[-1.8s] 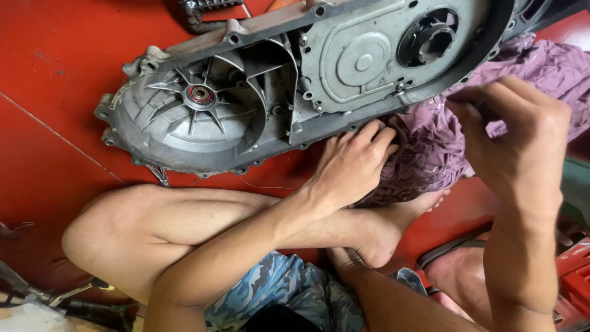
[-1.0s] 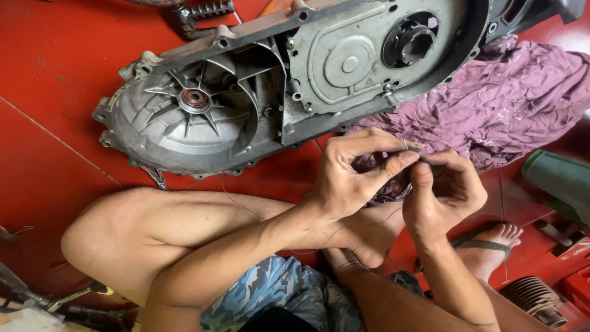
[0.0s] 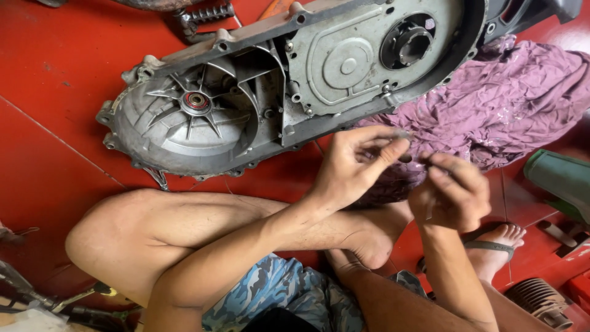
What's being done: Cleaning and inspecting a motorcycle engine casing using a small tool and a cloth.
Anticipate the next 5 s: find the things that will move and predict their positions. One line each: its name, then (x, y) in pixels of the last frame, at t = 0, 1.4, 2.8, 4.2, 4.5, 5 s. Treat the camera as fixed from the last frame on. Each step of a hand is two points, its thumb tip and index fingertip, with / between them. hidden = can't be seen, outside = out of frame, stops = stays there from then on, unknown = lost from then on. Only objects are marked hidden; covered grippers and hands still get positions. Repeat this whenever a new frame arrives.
small needle-like tool with dark tip and trailing thread: (422, 161) (433, 124) (436, 126) (427, 139) (431, 151) (443, 146)
left hand: (404, 148)/(407, 136) (384, 145)/(377, 141) (384, 146)/(377, 135) (382, 145)/(378, 135) (381, 147)/(379, 128) (402, 153)/(391, 154)
right hand: (424, 170)/(435, 171) (444, 94)/(429, 110) (443, 95)/(430, 109) (425, 112)/(415, 123) (438, 112)/(419, 125) (437, 118)/(430, 127)

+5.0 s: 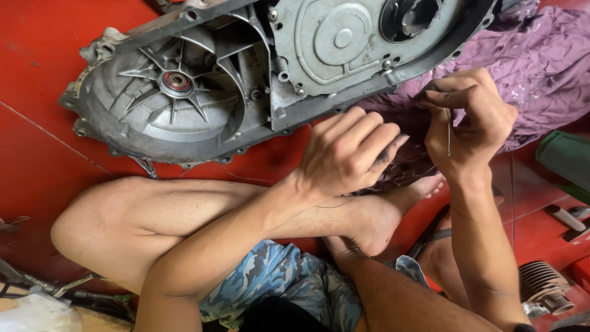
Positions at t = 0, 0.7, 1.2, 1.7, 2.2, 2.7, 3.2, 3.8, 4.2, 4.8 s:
small needle-like tool with dark tip and trailing thread: (449, 127) (429, 129) (445, 121) (449, 123) (446, 127) (439, 119) (431, 122) (448, 111) (446, 107) (428, 122)
left hand: (403, 136)/(391, 136) (369, 94)/(377, 101) (367, 95)/(373, 103) (366, 93)/(373, 104) (369, 94)/(374, 104) (365, 91)/(374, 105) (367, 93)/(375, 102) (361, 93)/(374, 104) stops
right hand: (444, 95)/(436, 107) (433, 84)/(414, 99) (443, 70)/(433, 94) (449, 75)/(438, 99) (453, 95)/(434, 106) (433, 83)/(425, 95) (417, 83)/(422, 98) (443, 85)/(438, 86) (444, 75)/(433, 82) (437, 85)/(427, 95)

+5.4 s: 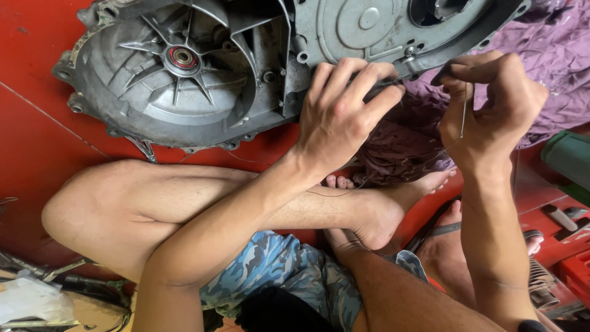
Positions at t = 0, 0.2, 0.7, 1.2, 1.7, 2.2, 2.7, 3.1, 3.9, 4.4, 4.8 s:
small needle-like tool with dark tip and trailing thread: (464, 111) (453, 115) (450, 124) (447, 124) (436, 128) (430, 125) (451, 116) (430, 126) (445, 104) (420, 115) (426, 118)
left hand: (381, 78)/(393, 93) (381, 78)/(391, 94) (382, 80)/(391, 95) (382, 80)/(392, 92) (383, 82)/(394, 93) (386, 82)/(395, 90) (384, 83)/(396, 88) (391, 83)/(407, 78) (393, 88)/(399, 96) (385, 87)/(391, 99) (378, 82)/(397, 92)
right hand: (463, 73)/(458, 82) (455, 77)/(447, 90) (463, 77)/(448, 90) (465, 78)/(445, 86) (451, 74)/(440, 86) (446, 74)/(432, 88) (458, 72)/(443, 88) (443, 75)/(424, 90) (441, 70)/(446, 74) (435, 67)/(426, 74) (451, 68)/(441, 82)

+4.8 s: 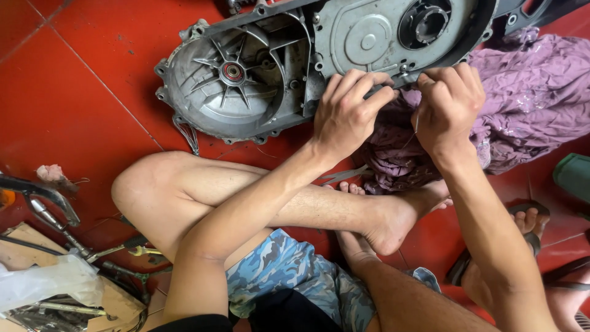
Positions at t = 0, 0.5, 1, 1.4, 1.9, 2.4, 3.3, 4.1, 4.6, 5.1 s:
small needle-like tool with dark tip and trailing thread: (418, 118) (428, 115) (429, 115) (423, 119) (455, 143) (402, 133) (382, 139) (380, 137) (379, 135) (384, 134)
left hand: (376, 88)/(391, 96) (373, 90)/(390, 95) (372, 89)/(391, 95) (373, 90)/(390, 96) (367, 73)/(373, 66) (324, 50)/(326, 47) (323, 53)/(324, 49) (323, 54)/(324, 53) (324, 57)/(322, 60) (323, 56)/(320, 61)
right hand: (433, 77)/(427, 89) (442, 79)/(433, 89) (445, 81)/(433, 88) (437, 74)/(430, 90) (458, 107)/(460, 117) (390, 102)/(400, 113) (386, 100)/(378, 110) (382, 101)/(375, 113) (382, 96)/(375, 111) (388, 100)/(380, 113)

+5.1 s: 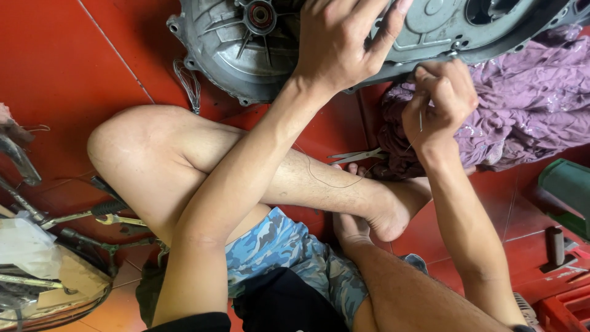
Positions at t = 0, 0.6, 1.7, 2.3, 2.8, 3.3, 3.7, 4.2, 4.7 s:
small needle-like tool with dark tip and trailing thread: (420, 116) (447, 105) (470, 106) (412, 140) (417, 134) (404, 143) (406, 142) (394, 134) (374, 126)
left hand: (404, 4)/(388, 14) (402, 6)/(391, 12) (410, 6)/(408, 0) (386, 135)/(388, 138) (389, 123)/(390, 117) (390, 137)/(382, 134) (384, 135)/(385, 129) (320, 21)/(318, 32) (322, 20)/(315, 45)
right hand: (432, 78)/(422, 92) (440, 76)/(438, 85) (460, 90)/(468, 100) (423, 128)/(428, 132) (410, 118)/(420, 119) (405, 146)/(417, 146) (398, 139)/(415, 140) (384, 105)/(392, 118) (370, 99)/(369, 113)

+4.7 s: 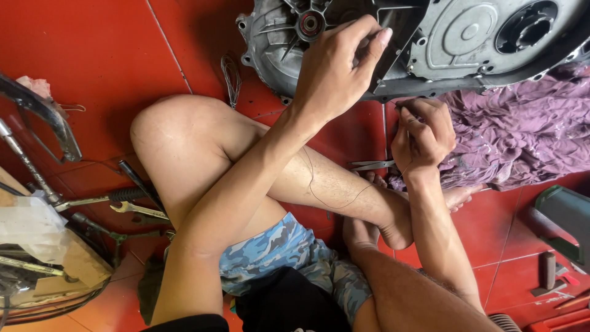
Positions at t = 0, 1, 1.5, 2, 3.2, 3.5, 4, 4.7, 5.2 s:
small needle-like tool with dark tip and trailing thread: (410, 134) (403, 134) (406, 126) (406, 129) (412, 122) (419, 123) (417, 121) (409, 130) (411, 132)
left hand: (387, 32)/(371, 54) (382, 32)/(368, 52) (378, 34)/(367, 51) (378, 34)/(369, 49) (368, 20)/(358, 49) (369, 22)/(358, 53) (370, 21)/(358, 52) (371, 21)/(359, 50) (366, 20)/(358, 44)
right hand: (409, 108)/(406, 121) (404, 110)/(406, 123) (405, 102)/(402, 115) (401, 97)/(399, 119) (407, 93)/(398, 117) (412, 96)/(404, 116) (415, 94)/(404, 117) (406, 101)/(398, 126) (411, 105)/(399, 123)

